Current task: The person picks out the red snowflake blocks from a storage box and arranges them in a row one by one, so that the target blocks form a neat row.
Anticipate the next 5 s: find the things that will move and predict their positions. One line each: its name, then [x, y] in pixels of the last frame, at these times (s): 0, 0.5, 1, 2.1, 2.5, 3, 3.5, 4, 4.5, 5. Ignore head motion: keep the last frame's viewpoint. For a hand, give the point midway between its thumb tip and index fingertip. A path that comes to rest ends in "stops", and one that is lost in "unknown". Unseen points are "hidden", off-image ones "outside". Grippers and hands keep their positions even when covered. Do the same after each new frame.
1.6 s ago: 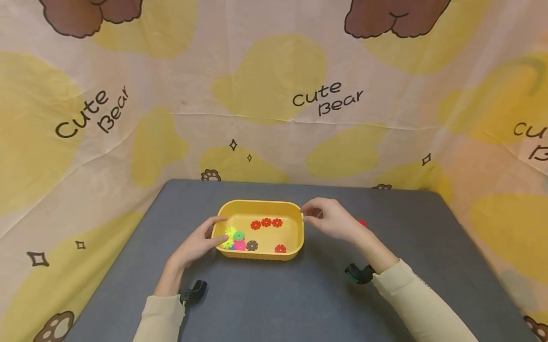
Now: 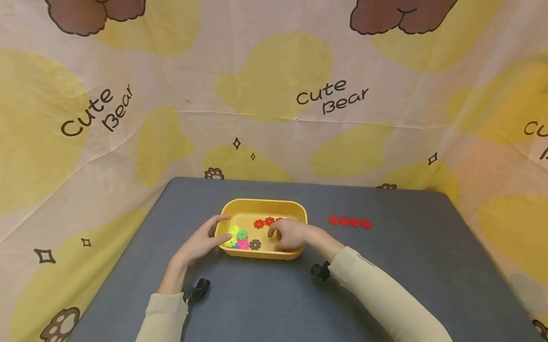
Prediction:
red snowflake block: [276, 248] [270, 247] [268, 244] [276, 229] [297, 226] [328, 218] [358, 211] [375, 217] [378, 224] [379, 225]
right hand: [269, 245] [266, 247] [263, 246] [271, 233] [291, 229] [323, 220] [353, 211] [370, 217] [374, 222] [376, 218]

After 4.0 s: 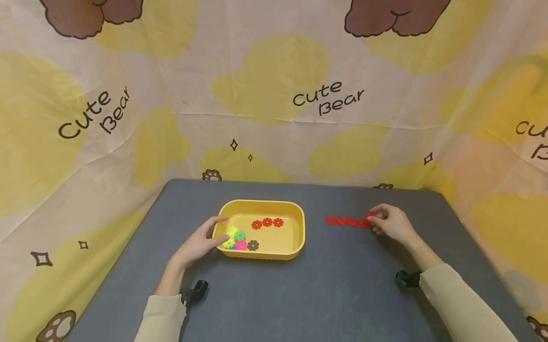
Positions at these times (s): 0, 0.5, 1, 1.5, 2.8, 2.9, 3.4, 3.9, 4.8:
right hand: [367, 217] [371, 221] [373, 217] [354, 212] [285, 213] [281, 215] [269, 217] stops

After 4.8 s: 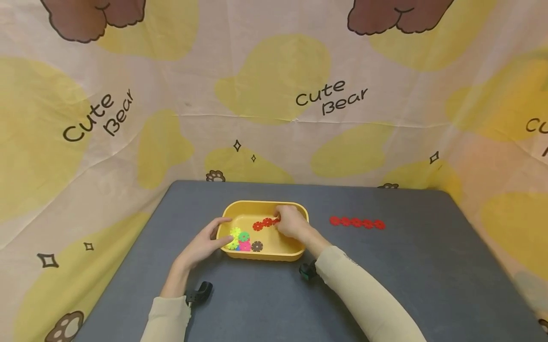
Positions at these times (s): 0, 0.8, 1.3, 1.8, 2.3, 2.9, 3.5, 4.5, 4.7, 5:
red snowflake block: [277, 220] [272, 224] [271, 224] [273, 221] [292, 220] [343, 216] [376, 211] [392, 225] stops
right hand: [271, 222] [266, 231] [266, 229] [266, 225] [288, 222] [337, 218] [372, 211] [389, 221] [386, 215] [375, 208]

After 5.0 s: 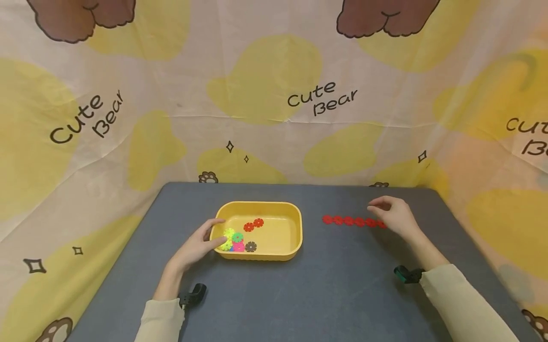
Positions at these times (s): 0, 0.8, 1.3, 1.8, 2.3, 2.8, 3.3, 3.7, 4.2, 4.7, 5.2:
red snowflake block: [259, 223] [259, 223] [259, 223] [259, 223] [259, 223] [258, 221] [257, 226] [258, 227] [261, 229] [274, 222] [298, 221]
right hand: [366, 207] [312, 210] [286, 211] [263, 216] [254, 219] [251, 224] [252, 229] [253, 231] [256, 231] [269, 223] [293, 223]

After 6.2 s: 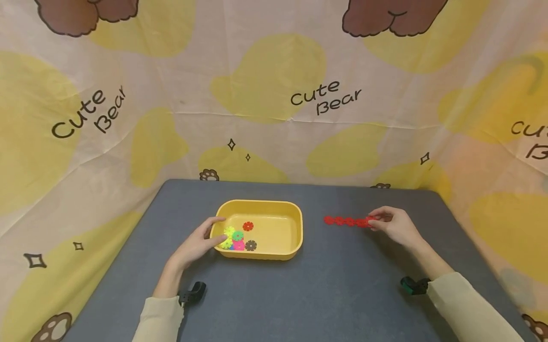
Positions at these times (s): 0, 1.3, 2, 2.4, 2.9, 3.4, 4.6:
red snowflake block: [369, 220] [395, 226] hidden hidden [395, 226] stops
right hand: [367, 220] [392, 222] [367, 206] [344, 208] [316, 211] [293, 211] [253, 218]

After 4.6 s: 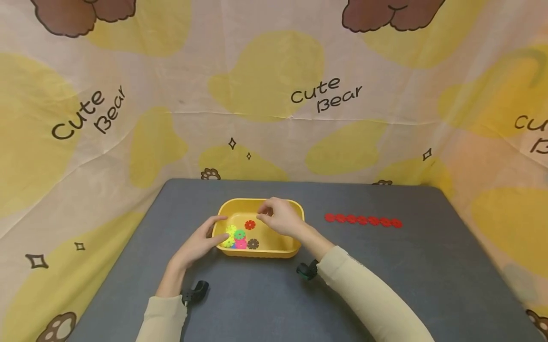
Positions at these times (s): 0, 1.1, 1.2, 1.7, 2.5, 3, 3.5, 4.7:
red snowflake block: [250, 225] [249, 222] [249, 222] [249, 224] [256, 224] [269, 222] [299, 218] [387, 213]
right hand: [254, 217] [244, 224] [244, 225] [245, 228] [251, 228] [264, 225] [294, 220] [382, 213]

